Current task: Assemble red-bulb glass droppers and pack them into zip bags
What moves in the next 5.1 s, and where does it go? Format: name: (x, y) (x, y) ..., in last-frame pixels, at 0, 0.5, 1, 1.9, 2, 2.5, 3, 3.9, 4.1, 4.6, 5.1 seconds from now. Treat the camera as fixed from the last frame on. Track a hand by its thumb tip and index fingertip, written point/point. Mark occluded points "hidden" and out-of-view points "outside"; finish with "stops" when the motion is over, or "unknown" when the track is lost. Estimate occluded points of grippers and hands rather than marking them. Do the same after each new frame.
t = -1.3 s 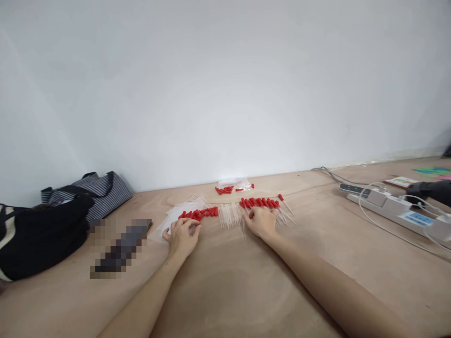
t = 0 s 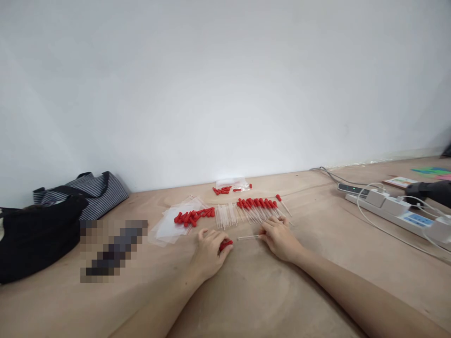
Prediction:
red rubber bulb: (226, 244) (227, 244) (226, 238) (227, 246) (228, 247) (229, 250) (225, 246) (237, 204) stops
clear glass dropper tube: (251, 238) (250, 237) (244, 237) (244, 246) (244, 247) (244, 249) (244, 245) (245, 215) (243, 212) hidden hidden
left hand: (230, 246)/(230, 246) (229, 243)/(233, 244) (229, 239)/(231, 240) (234, 247)/(234, 248) (235, 249)/(234, 250) (237, 251)/(236, 253) (232, 248)/(232, 247) (195, 223)/(194, 218) (194, 225)/(193, 219) (196, 224)/(195, 222) (197, 224)/(195, 224)
right hand: (262, 235)/(262, 238) (252, 236)/(250, 238) (248, 237)/(246, 242) (247, 245)/(247, 253) (247, 246)/(247, 254) (243, 245)/(245, 257) (251, 243)/(252, 251) (245, 215)/(247, 223) (243, 211)/(243, 218) (243, 212)/(245, 219) (239, 214)/(241, 218)

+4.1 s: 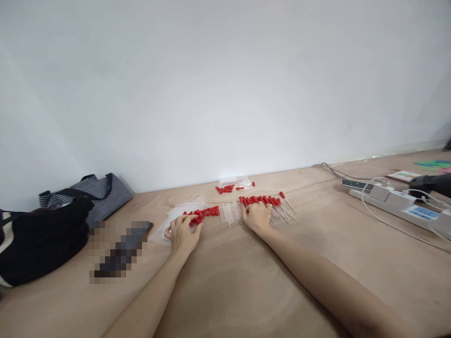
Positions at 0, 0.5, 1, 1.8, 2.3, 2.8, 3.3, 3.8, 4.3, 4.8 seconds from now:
red rubber bulb: hidden (198, 222) (197, 223) (217, 229) (224, 235) (238, 246) (235, 237) (235, 238) (234, 244) (237, 247)
clear glass dropper tube: hidden hidden hidden (242, 213) (256, 217) (261, 236) (259, 228) (251, 237) (250, 241) (250, 245)
left hand: (199, 223)/(198, 218) (201, 222)/(200, 220) (202, 223)/(200, 223) (217, 231)/(218, 228) (224, 237)/(229, 233) (239, 247)/(243, 246) (236, 238)/(239, 241) (236, 239)/(239, 241) (239, 243)/(240, 247) (241, 246)/(242, 251)
right hand: (247, 209)/(248, 215) (247, 210)/(249, 217) (243, 212)/(245, 215) (244, 211)/(247, 217) (259, 219)/(262, 226) (270, 239)/(270, 235) (261, 228)/(260, 232) (253, 240)/(252, 244) (254, 242)/(250, 245) (253, 243)/(259, 253)

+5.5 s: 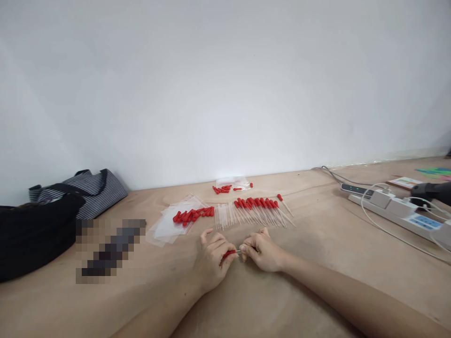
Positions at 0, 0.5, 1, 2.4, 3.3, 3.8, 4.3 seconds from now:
red rubber bulb: (228, 253) (226, 249) (225, 239) (237, 204) (238, 209) stops
clear glass dropper tube: (242, 251) (243, 247) (242, 242) (242, 214) (248, 220) stops
red rubber bulb: hidden hidden hidden (194, 216) (217, 243) (222, 245) (224, 244)
clear glass dropper tube: hidden hidden hidden hidden (246, 216) (249, 245) (249, 238)
left hand: (235, 253)/(234, 257) (232, 249)/(232, 251) (227, 241)/(229, 238) (197, 216)/(198, 215) (216, 245)/(220, 241) (225, 245)/(229, 245) (228, 246)/(230, 247)
right hand: (241, 247)/(244, 265) (242, 245)/(243, 252) (249, 243)/(246, 246) (241, 216)/(242, 219) (247, 220)/(250, 228) (260, 246)/(263, 244) (252, 240)/(254, 243)

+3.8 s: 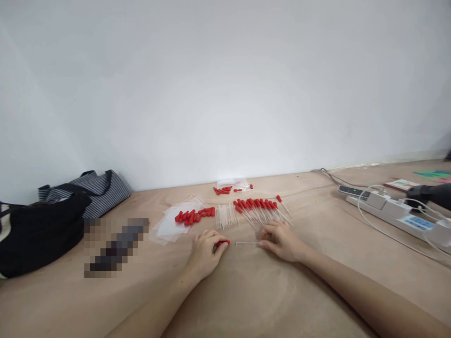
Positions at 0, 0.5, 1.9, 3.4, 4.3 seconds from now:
left hand: (226, 243)/(229, 243) (229, 244)/(230, 245) (233, 250)/(234, 252) (233, 248)/(235, 249) (231, 244)/(231, 247)
right hand: (259, 245)/(262, 243) (252, 238)/(254, 242) (247, 247)/(243, 251) (246, 241)/(249, 251) (246, 242)/(246, 249)

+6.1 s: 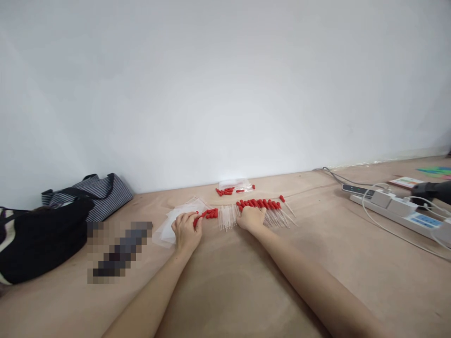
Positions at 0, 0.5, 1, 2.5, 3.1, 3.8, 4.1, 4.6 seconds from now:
red rubber bulb: (197, 222) (237, 250) (239, 251) (233, 249) (235, 254) (239, 253) (231, 246) (252, 197)
clear glass dropper tube: (237, 217) (257, 236) (260, 243) (249, 248) (251, 252) (253, 251) (249, 244) (263, 210)
left hand: (200, 218)/(201, 217) (234, 252)/(237, 251) (240, 252)/(245, 250) (237, 250)/(239, 250) (241, 255)/(242, 257) (245, 255)/(246, 255) (238, 250)/(239, 248) (210, 228)/(209, 222)
right hand: (241, 216)/(243, 217) (265, 237)/(267, 242) (262, 246)/(260, 244) (256, 248)/(250, 253) (252, 250)/(252, 256) (253, 248)/(253, 261) (253, 246)/(250, 248) (266, 214)/(262, 219)

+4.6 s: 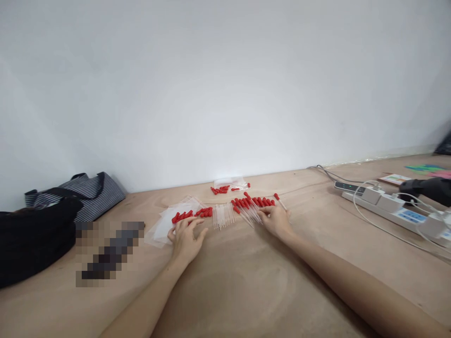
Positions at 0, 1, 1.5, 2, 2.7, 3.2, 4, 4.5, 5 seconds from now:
red rubber bulb: hidden (209, 212) (212, 212) (211, 210) (224, 249) (223, 242) (224, 245) (225, 247) (225, 250)
clear glass dropper tube: hidden (232, 215) (232, 214) (247, 239) (245, 241) (242, 240) (242, 244) (242, 244) (243, 248)
left hand: (204, 228)/(203, 222) (212, 214)/(210, 215) (210, 213)/(211, 215) (210, 213)/(211, 212) (223, 252)/(226, 246) (226, 244)/(228, 244) (229, 245)/(229, 247) (230, 246)/(230, 249) (232, 250)/(231, 253)
right hand: (260, 213)/(257, 217) (234, 213)/(238, 216) (237, 212)/(238, 217) (255, 238)/(257, 242) (247, 241)/(246, 241) (251, 239)/(251, 242) (249, 245)/(242, 248) (247, 242)/(244, 248) (243, 244)/(248, 258)

